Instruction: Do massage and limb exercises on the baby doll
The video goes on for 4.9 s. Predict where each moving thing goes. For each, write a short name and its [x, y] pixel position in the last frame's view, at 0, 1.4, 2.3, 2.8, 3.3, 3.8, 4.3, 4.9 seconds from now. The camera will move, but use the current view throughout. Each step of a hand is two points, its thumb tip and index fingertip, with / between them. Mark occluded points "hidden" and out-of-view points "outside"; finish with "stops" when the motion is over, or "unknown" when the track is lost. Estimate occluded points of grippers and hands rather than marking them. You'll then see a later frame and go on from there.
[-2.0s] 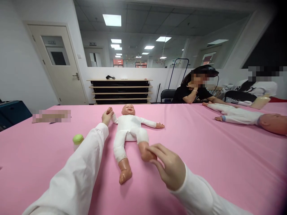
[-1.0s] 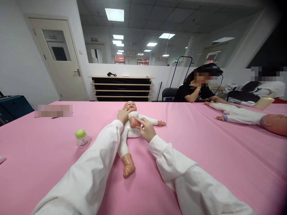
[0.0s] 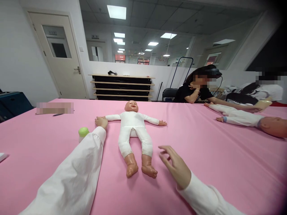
baby doll in white bodysuit: [133, 125] [131, 126] [128, 128] [128, 128] [127, 129] [128, 128] [128, 126] [124, 128]
left hand: [104, 117]/[100, 116] [155, 118]/[154, 120] [157, 126]/[156, 127] [159, 124]/[156, 131] [159, 127]/[156, 132] [158, 125]/[156, 130] [149, 115]/[152, 113] [101, 120]/[92, 118]
right hand: [159, 153]/[157, 148] [161, 124]/[159, 121] [159, 125]/[158, 125] [160, 127]/[158, 126] [161, 127]/[157, 128] [162, 124]/[155, 127] [165, 124]/[166, 124] [117, 111]/[113, 109]

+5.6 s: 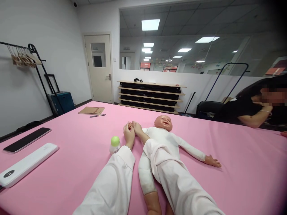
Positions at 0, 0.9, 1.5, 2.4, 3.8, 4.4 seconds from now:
baby doll in white bodysuit: [161, 141] [160, 145] [167, 152] [168, 153] [166, 151] [166, 151]
left hand: [131, 126]/[129, 122] [127, 129]/[126, 129] outside unknown
right hand: [131, 121]/[130, 126] [134, 162]/[128, 156] outside/[143, 214] outside/[148, 196] outside outside

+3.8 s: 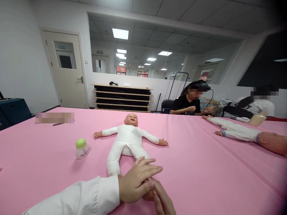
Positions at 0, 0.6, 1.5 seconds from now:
left hand: [155, 187]/[163, 168] [156, 187]/[163, 176] [155, 188]/[154, 186]
right hand: [154, 193]/[146, 176] [154, 191]/[159, 172] [151, 191]/[150, 173]

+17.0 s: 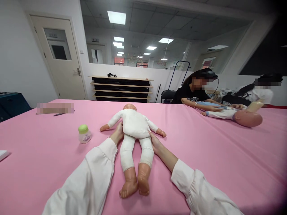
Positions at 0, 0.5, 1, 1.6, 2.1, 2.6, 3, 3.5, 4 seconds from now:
baby doll in white bodysuit: [135, 127] [130, 129] [130, 124] [131, 120] stops
small bottle with green cap: [84, 134] [84, 134] [84, 134] [84, 134] [84, 134] [84, 134] [84, 134] [84, 129] [110, 136]
right hand: [145, 129]/[137, 130] [139, 131]/[138, 125] [137, 132]/[135, 124] [137, 127]/[135, 124] [137, 135]/[135, 128] [141, 136]/[140, 126] [139, 138]/[141, 126] [139, 138]/[138, 128] [128, 132]/[122, 132]

